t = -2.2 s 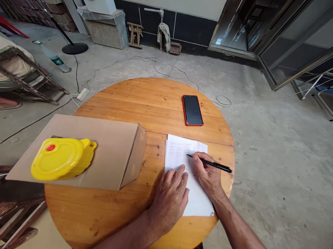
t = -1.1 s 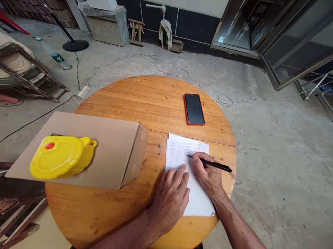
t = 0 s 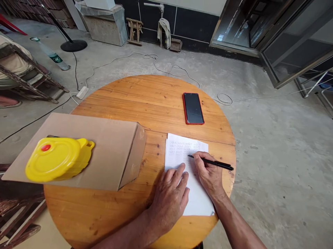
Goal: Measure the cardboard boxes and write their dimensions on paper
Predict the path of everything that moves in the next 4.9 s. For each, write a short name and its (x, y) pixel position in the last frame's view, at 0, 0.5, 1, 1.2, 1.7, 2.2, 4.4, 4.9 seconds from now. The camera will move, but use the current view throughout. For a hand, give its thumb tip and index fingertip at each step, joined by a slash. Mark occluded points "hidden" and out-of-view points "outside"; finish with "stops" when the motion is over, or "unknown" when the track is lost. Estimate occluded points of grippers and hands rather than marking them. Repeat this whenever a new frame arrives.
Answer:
black pen: (211, 162) (214, 161) (213, 161) (213, 161) (217, 161) (185, 165) hidden (183, 167)
yellow tape measure: (57, 160) (57, 160) (57, 160) (57, 160) (57, 160) (57, 160) (57, 160) (62, 170)
brown cardboard box: (84, 152) (84, 152) (84, 152) (84, 152) (84, 152) (84, 152) (92, 160) hidden
left hand: (185, 187)/(189, 174) (185, 187)/(189, 175) (185, 186)/(189, 174) (185, 186)/(189, 174) (185, 187)/(189, 174) (183, 187)/(188, 179) (29, 196)/(57, 174) unknown
right hand: (197, 156)/(193, 158) (199, 154)/(196, 157) (198, 155)/(194, 157) (198, 155)/(195, 158) (202, 153)/(199, 154) (189, 158)/(179, 151) (152, 182)/(152, 163) (69, 182)/(74, 144)

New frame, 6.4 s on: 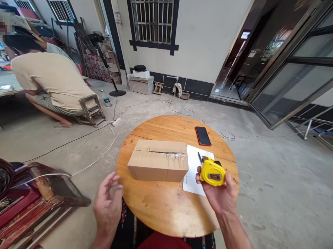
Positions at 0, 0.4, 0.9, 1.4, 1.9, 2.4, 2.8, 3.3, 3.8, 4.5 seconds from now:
yellow tape measure: (213, 173) (184, 212) (182, 222) (192, 196) (196, 154) (200, 146) stops
left hand: (124, 183)/(116, 172) (167, 211)/(169, 203) (165, 212)/(165, 206) (141, 178)/(143, 178) (134, 140)/(135, 143) (136, 142)/(137, 145) (138, 144)/(137, 146) (141, 144)/(137, 144) (140, 144)/(138, 144) (139, 142)/(140, 138)
right hand: (224, 171)/(208, 163) (185, 235)/(173, 206) outside/(164, 212) (192, 214)/(175, 195) (193, 163)/(186, 152) (196, 150)/(191, 144) (198, 148)/(191, 146) (199, 152)/(188, 149) (201, 153)/(188, 150) (202, 153)/(190, 152)

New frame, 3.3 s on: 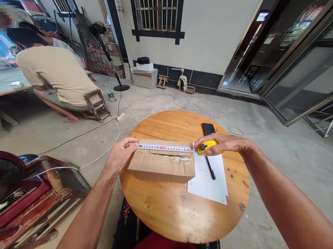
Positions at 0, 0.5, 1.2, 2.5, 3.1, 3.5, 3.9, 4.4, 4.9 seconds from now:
yellow tape measure: (207, 147) (208, 148) (206, 147) (208, 147) (206, 145) (207, 145) (209, 144) (219, 177) (217, 195)
brown cardboard box: (162, 160) (162, 160) (161, 158) (163, 160) (164, 159) (166, 161) (167, 160) (164, 154) (164, 153)
left hand: (142, 143)/(139, 142) (141, 143)/(139, 142) (140, 141)/(141, 136) (141, 143)/(143, 142) (123, 170)/(133, 143) (141, 176)/(137, 144) (142, 175)/(136, 141) (156, 177)/(131, 154) (156, 175)/(133, 151)
right hand: (207, 155)/(194, 150) (210, 157)/(194, 151) (211, 156)/(196, 153) (210, 155)/(196, 155) (208, 153)/(196, 152) (208, 153)/(197, 151) (211, 152)/(199, 151) (210, 167)/(207, 163) (204, 183)/(202, 179)

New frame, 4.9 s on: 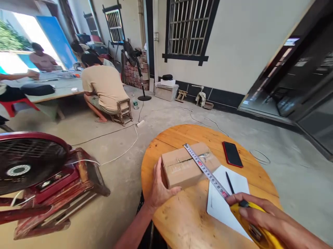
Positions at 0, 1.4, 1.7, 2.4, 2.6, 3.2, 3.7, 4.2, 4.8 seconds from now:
yellow tape measure: (254, 225) (246, 241) (221, 208) (201, 188) (200, 190) (205, 196) (205, 194) (224, 214) outside
brown cardboard box: (188, 166) (188, 161) stops
left hand: (180, 187)/(160, 158) (170, 162)/(169, 154) (170, 167)/(168, 156) (169, 168)/(162, 160) (169, 167)/(165, 158) (169, 167)/(167, 158) (169, 167)/(166, 159) (169, 165)/(164, 157) (194, 236)/(200, 240)
right hand: (240, 206)/(233, 203) (233, 216)/(222, 210) (213, 191)/(207, 187) (196, 174)/(194, 176) (196, 173)/(195, 176) (199, 178)/(195, 179) (200, 179)/(196, 177) (218, 199)/(209, 192) outside/(191, 246)

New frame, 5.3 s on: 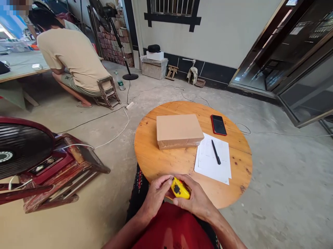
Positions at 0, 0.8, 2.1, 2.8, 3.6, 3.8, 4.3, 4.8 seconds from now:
black pen: (216, 152) (216, 152) (216, 152) (219, 151) (242, 177) (245, 180) (240, 175) (237, 178)
yellow tape measure: (180, 190) (175, 170) (173, 117) stops
brown cardboard box: (179, 131) (179, 131) (177, 129) (174, 123) stops
white paper sheets: (213, 158) (213, 158) (213, 158) (214, 157) (202, 176) (202, 174) (206, 173) (210, 173)
left hand: (173, 179)/(177, 179) (162, 176)/(164, 174) (167, 148)/(160, 137) (204, 181)/(209, 167) (193, 205)/(199, 191) (195, 205)/(200, 189) (190, 195)/(196, 179) (200, 194)/(202, 180)
right hand: (174, 202)/(172, 178) (173, 181)/(175, 162) (196, 133)/(195, 128) (220, 156)/(219, 155) (237, 181)/(238, 173) (245, 180)/(238, 175) (238, 175)/(234, 170) (234, 178)/(230, 173)

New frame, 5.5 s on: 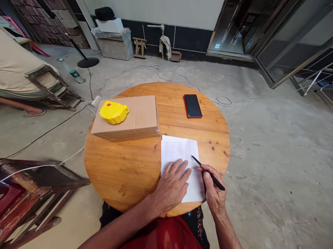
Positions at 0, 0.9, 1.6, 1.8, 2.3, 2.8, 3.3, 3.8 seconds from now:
black pen: (208, 173) (204, 145) (205, 157) stops
left hand: (186, 183)/(192, 171) (189, 180)/(191, 167) (189, 180)/(191, 167) (188, 180)/(191, 167) (189, 180)/(191, 167) (189, 180)/(191, 166) (189, 179)/(191, 168) (189, 177)/(191, 164)
right hand: (205, 174)/(202, 167) (200, 142)/(197, 141) (194, 152)/(191, 155) stops

